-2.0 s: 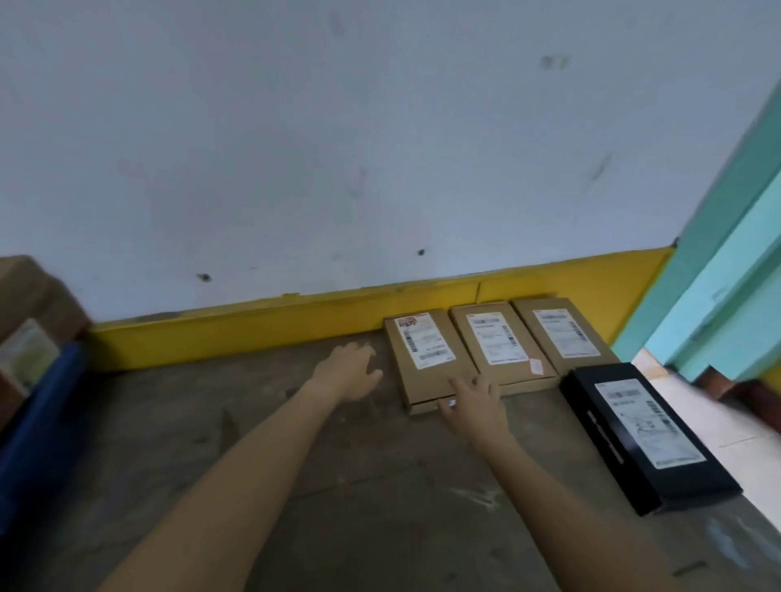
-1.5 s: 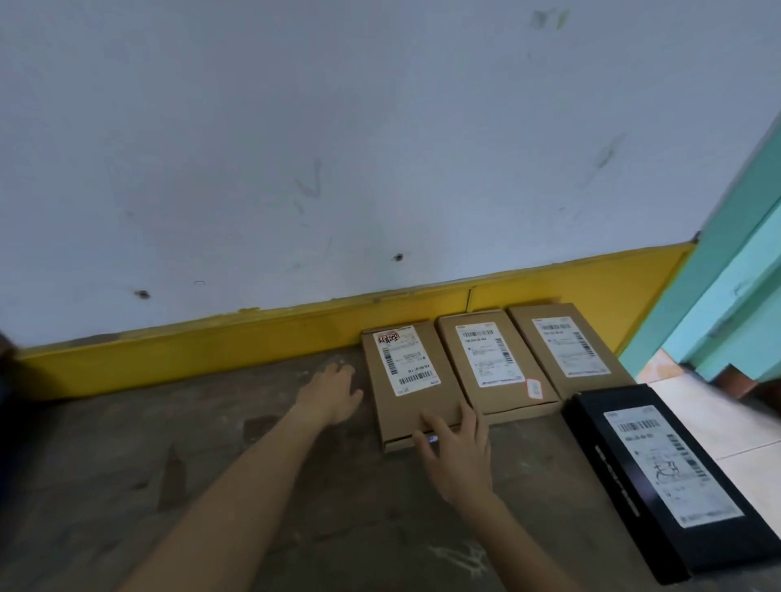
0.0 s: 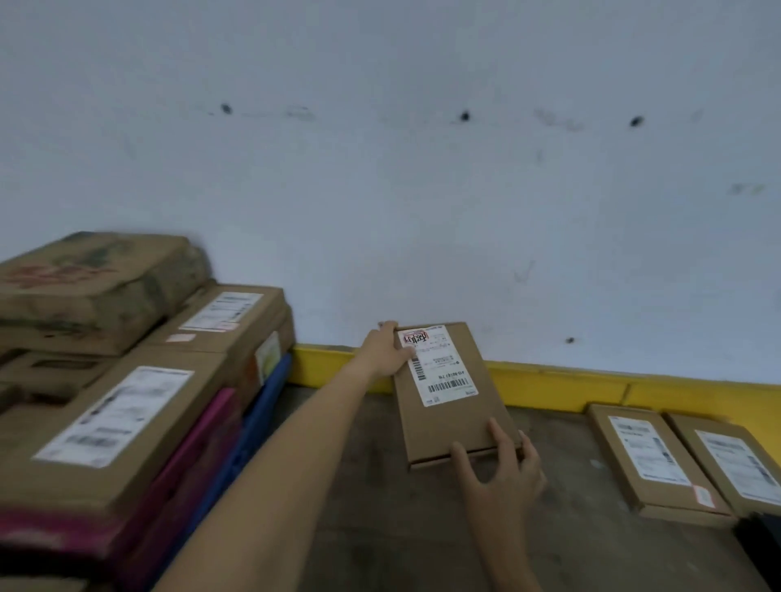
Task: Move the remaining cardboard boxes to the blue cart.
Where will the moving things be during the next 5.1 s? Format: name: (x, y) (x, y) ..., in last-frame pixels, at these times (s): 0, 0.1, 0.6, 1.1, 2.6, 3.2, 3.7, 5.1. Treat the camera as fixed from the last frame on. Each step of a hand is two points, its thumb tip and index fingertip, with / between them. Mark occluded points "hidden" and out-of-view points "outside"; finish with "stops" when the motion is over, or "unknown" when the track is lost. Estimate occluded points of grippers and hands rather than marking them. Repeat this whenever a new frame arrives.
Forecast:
brown box with red-stamped label: (451, 393) (411, 392) (52, 451) outside outside outside stops
brown box with small red-bordered sticker: (657, 461) (657, 461) (657, 461) (657, 461) (657, 461) (657, 461) (657, 461) (650, 478)
left hand: (412, 346)/(394, 322) (373, 340)/(357, 313) (71, 363)/(85, 320) outside outside (394, 562)/(386, 472) (648, 572)/(614, 513) (617, 435)/(587, 405)
right hand: (453, 448)/(486, 420) (409, 451)/(450, 420) (6, 546)/(121, 477) outside outside/(79, 554) outside outside (671, 512)/(697, 492)

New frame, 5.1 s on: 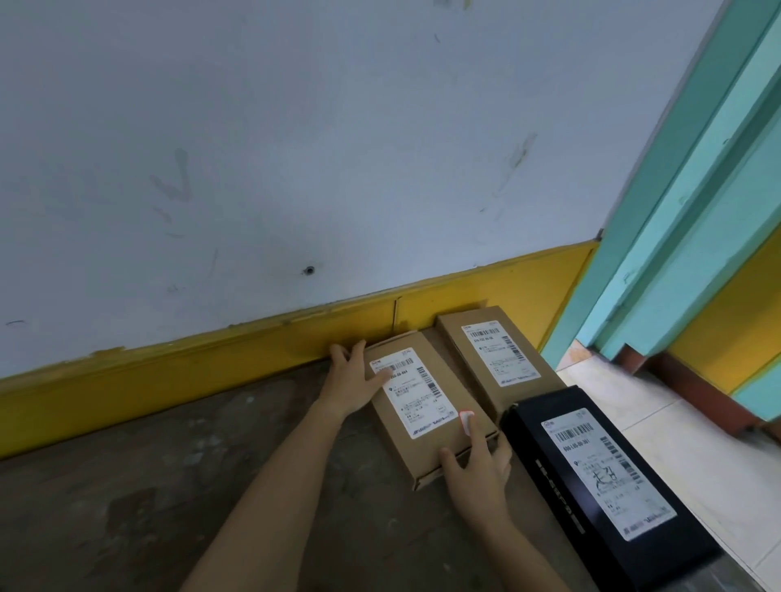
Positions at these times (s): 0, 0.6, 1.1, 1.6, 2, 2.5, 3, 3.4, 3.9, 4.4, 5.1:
brown box with small red-bordered sticker: (426, 404) (236, 546) hidden hidden hidden hidden hidden hidden hidden hidden hidden
left hand: (391, 367)/(361, 339) (158, 459)/(92, 392) unknown
right hand: (444, 444)/(466, 406) outside/(337, 563) unknown

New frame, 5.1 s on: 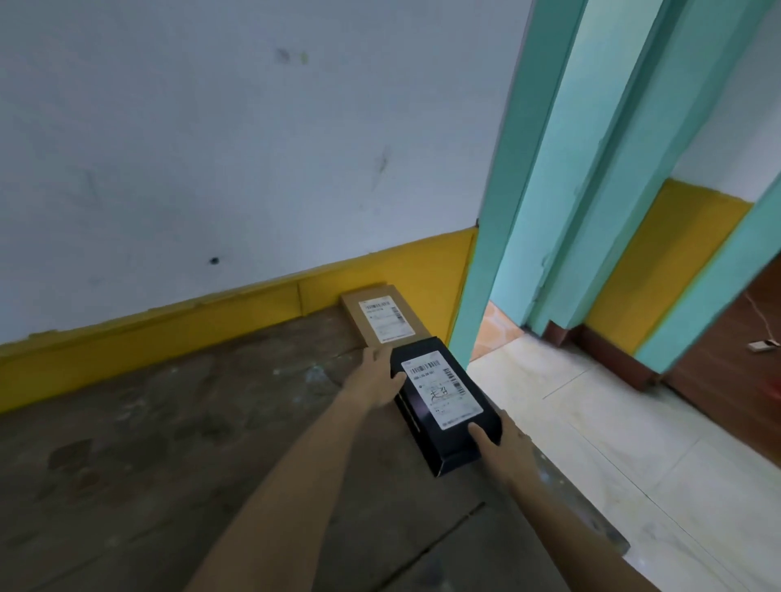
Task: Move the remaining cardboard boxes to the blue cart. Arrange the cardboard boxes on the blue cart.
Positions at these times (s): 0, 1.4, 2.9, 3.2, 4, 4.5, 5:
right hand: (470, 422)/(492, 408) outside unknown

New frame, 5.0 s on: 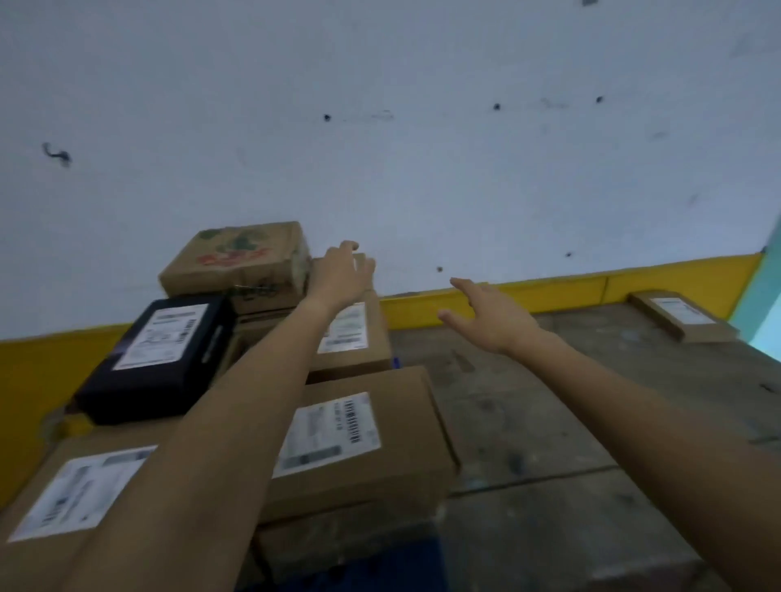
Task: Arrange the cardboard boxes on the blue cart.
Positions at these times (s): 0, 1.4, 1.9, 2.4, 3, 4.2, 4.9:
small brown box with white label: (681, 315) (681, 315) (672, 323) (674, 322) (684, 303) (477, 322) (280, 321)
left hand: (371, 258)/(354, 246) (649, 305)/(626, 297) (646, 296)/(629, 289) (653, 294)/(635, 288) (654, 269)/(632, 262) (422, 284)/(389, 272) (265, 296)/(261, 291)
right hand: (437, 307)/(451, 274) (719, 321)/(732, 312) (698, 320)/(714, 313) (707, 322)/(712, 315) (731, 301)/(730, 291) (562, 341)/(546, 303) (292, 338)/(306, 319)

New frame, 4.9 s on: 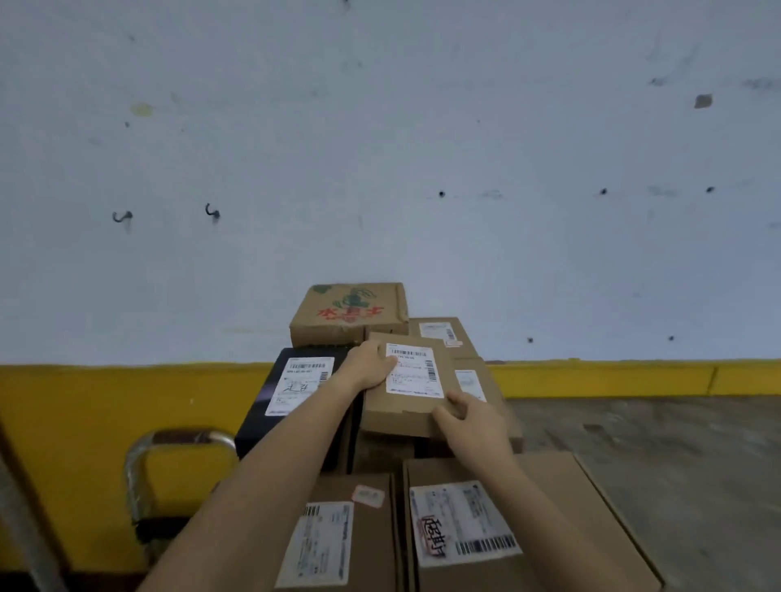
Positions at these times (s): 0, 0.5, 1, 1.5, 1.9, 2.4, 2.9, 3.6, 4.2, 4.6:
small brown box with white label: (409, 382) (391, 403) stops
left hand: (395, 356)/(385, 349) (383, 389)/(367, 382) (328, 339)/(317, 332) (321, 362)/(301, 351) (318, 363)/(299, 351) (319, 361)/(299, 348) (298, 357)/(281, 345) (290, 377)/(301, 405) (205, 440)/(215, 455) (314, 479)/(298, 432)
right hand: (438, 404)/(443, 385) (405, 428)/(418, 405) (399, 403)/(416, 383) (403, 395)/(414, 375) (401, 396)/(411, 374) (399, 396)/(411, 374) (443, 365)/(451, 353) (473, 407)/(469, 415) (547, 434)/(544, 452) (589, 444)/(581, 444)

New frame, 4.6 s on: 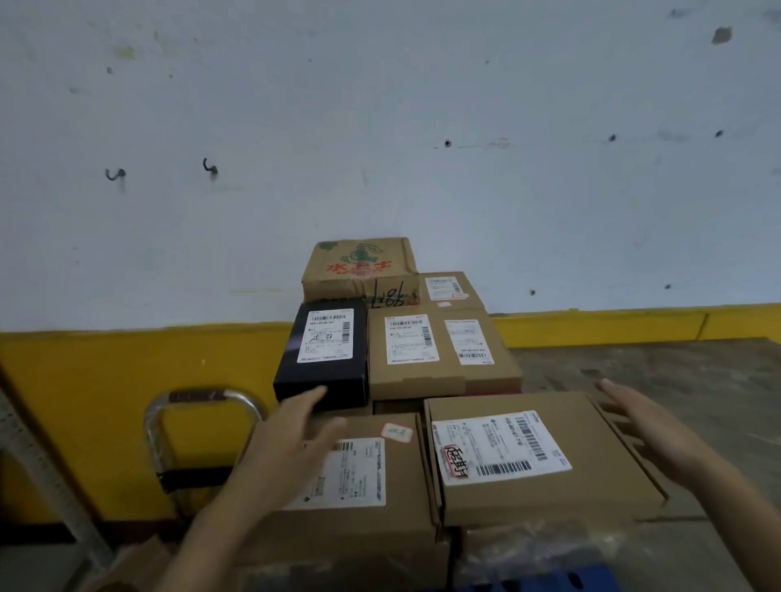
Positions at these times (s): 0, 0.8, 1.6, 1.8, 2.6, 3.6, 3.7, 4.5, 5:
brown box with red-stamped label: (537, 454) (522, 444) (518, 444) (518, 442) (522, 436) stops
brown box with small red-bordered sticker: (342, 482) (342, 482) (342, 482) (342, 482) (331, 467) (344, 453) stops
left hand: (347, 416)/(325, 377) (504, 531)/(485, 431) (502, 525)/(490, 428) (504, 527)/(491, 425) (289, 540)/(249, 470) (350, 536)/(303, 456) (421, 552)/(377, 473) (457, 576)/(416, 522) (391, 413)/(373, 360)
right hand: (598, 378)/(588, 381) (576, 411)/(563, 400) (596, 498)/(600, 443) (595, 492)/(600, 439) (603, 465)/(615, 419) (575, 509)/(603, 440) (524, 545)/(534, 459) (458, 518)/(461, 471) (460, 420)/(467, 368)

